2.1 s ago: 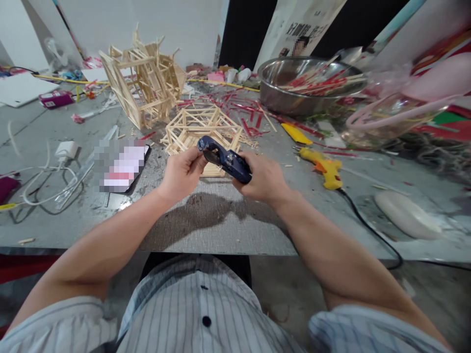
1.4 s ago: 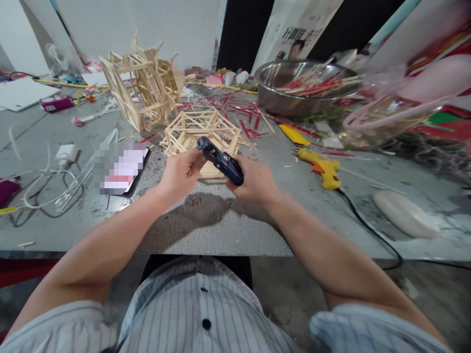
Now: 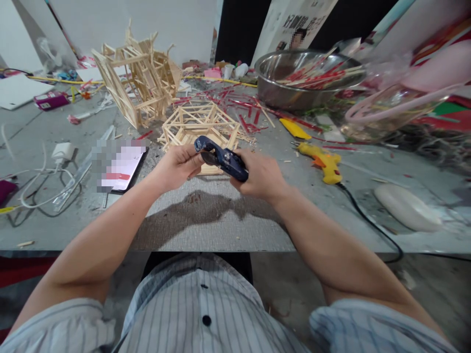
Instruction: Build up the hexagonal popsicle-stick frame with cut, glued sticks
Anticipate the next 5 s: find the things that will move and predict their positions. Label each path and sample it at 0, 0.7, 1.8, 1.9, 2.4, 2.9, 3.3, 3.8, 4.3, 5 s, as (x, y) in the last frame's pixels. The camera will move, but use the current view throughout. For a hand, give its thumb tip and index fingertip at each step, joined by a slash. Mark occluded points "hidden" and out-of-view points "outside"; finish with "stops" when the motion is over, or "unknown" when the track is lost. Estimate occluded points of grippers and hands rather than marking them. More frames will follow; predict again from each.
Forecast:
blue pipe cutter: (224, 159) (220, 158) (220, 160) (220, 159) (219, 157) (220, 158) (219, 162) (220, 161) (251, 136) (256, 145)
short wooden stick: (200, 154) hidden hidden hidden hidden hidden (200, 155) (201, 154) (212, 151) (201, 115)
left hand: (216, 156)/(197, 169) (205, 153)/(201, 165) (213, 159)/(203, 167) (212, 158)/(201, 167) (207, 153)/(203, 162) (212, 157)/(198, 165) (213, 161)/(198, 171) (213, 161)/(201, 168) (211, 157)/(203, 162) (200, 119)/(190, 124)
right hand: (231, 178)/(225, 156) (227, 178)/(224, 159) (229, 180)/(226, 166) (229, 179)/(227, 167) (229, 178)/(226, 166) (226, 178)/(223, 157) (229, 181)/(221, 161) (228, 181)/(225, 169) (239, 159)/(240, 148) (245, 155)/(269, 149)

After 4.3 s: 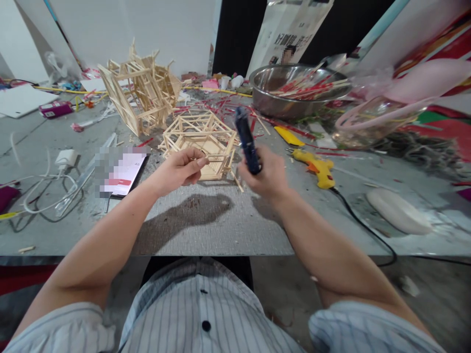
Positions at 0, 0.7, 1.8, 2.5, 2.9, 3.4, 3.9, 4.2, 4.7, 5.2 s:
blue pipe cutter: (248, 144) (253, 152) (270, 148) stops
short wooden stick: (211, 158) (200, 124) (215, 132) (205, 134) (205, 134) (205, 134) (205, 133) (205, 134) (199, 137) (207, 127)
left hand: (210, 164)/(203, 168) (200, 128)/(190, 133) (205, 133)/(195, 143) (200, 140)/(193, 149) (198, 141)/(190, 149) (197, 143)/(193, 151) (197, 143)/(193, 151) (197, 144)/(194, 152) (194, 145)/(191, 150) (189, 145)/(192, 150)
right hand: (237, 165)/(238, 155) (243, 162)/(266, 156) (221, 133)/(220, 136) (208, 135)/(204, 137) (210, 135)/(203, 137) (210, 135)/(204, 137) (210, 135)/(204, 137) (210, 136)/(205, 138) (196, 142)/(193, 146) (186, 149)/(185, 158)

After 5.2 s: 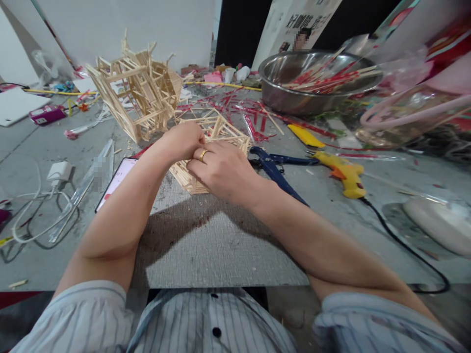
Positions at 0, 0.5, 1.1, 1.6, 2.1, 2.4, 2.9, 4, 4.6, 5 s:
blue pipe cutter: (271, 165) (271, 165) (271, 165) (271, 162) (315, 147) (396, 118) (314, 146) (240, 179) (237, 181) (236, 182)
short wooden stick: (216, 137) (231, 123) (242, 177) (217, 180) (226, 193) (234, 203) (244, 217) (221, 186) (216, 189) (215, 189)
left hand: (194, 155)/(197, 160) (224, 119)/(213, 140) (237, 179)/(234, 194) (216, 185)/(215, 190) (224, 194)/(225, 200) (234, 205)/(231, 207) (245, 218)/(241, 224) (219, 190)/(210, 202) (222, 191)/(215, 198) (222, 191)/(215, 199)
right hand: (192, 163)/(190, 171) (236, 140)/(231, 149) (247, 179)/(242, 178) (267, 175)/(279, 170) unknown

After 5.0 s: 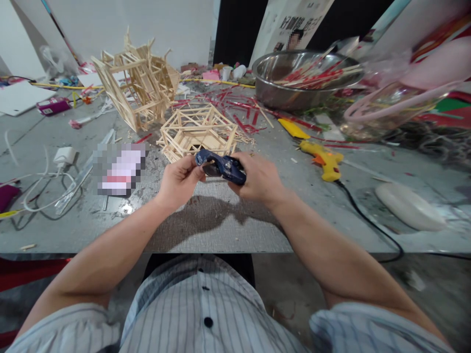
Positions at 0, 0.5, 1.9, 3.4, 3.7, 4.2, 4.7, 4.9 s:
right hand: (228, 181)/(224, 159) (228, 182)/(225, 163) (226, 182)/(221, 163) (231, 182)/(230, 169) (228, 181)/(225, 167) (227, 183)/(222, 166) (229, 183)/(226, 171) (227, 181)/(226, 173)

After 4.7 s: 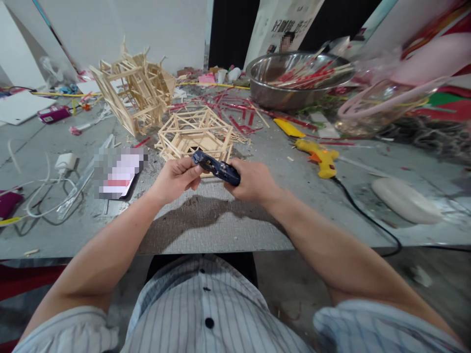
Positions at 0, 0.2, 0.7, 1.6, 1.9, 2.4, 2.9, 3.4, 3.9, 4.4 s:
blue pipe cutter: (219, 168) (218, 167) (248, 135) (249, 152) (248, 156) (275, 149) stops
short wooden stick: hidden hidden (202, 161) (196, 118) (198, 130) (201, 131) (205, 130) (201, 131) (201, 130) (197, 138)
left hand: (209, 168)/(198, 180) (211, 167)/(200, 180) (211, 166)/(202, 168) (193, 123)/(184, 127) (196, 137)/(188, 138) (197, 137)/(190, 144) (197, 137)/(191, 148) (194, 137)/(191, 145) stops
right hand: (227, 184)/(224, 172) (225, 182)/(224, 174) (242, 152)/(249, 141) (240, 158)/(262, 153) (237, 161)/(258, 155) (210, 141)/(209, 137) (210, 132)/(206, 134) (206, 132)/(202, 134) (204, 130)/(200, 132) (190, 157)/(190, 161)

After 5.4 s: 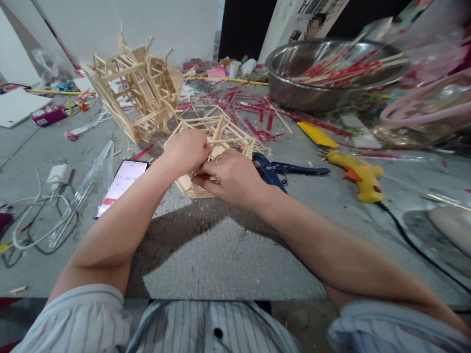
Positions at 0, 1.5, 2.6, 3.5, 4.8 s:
left hand: (207, 149)/(202, 154) (204, 153)/(201, 163) (203, 153)/(199, 166) (204, 153)/(200, 166) (210, 152)/(206, 161)
right hand: (194, 177)/(199, 179) (218, 141)/(212, 147) stops

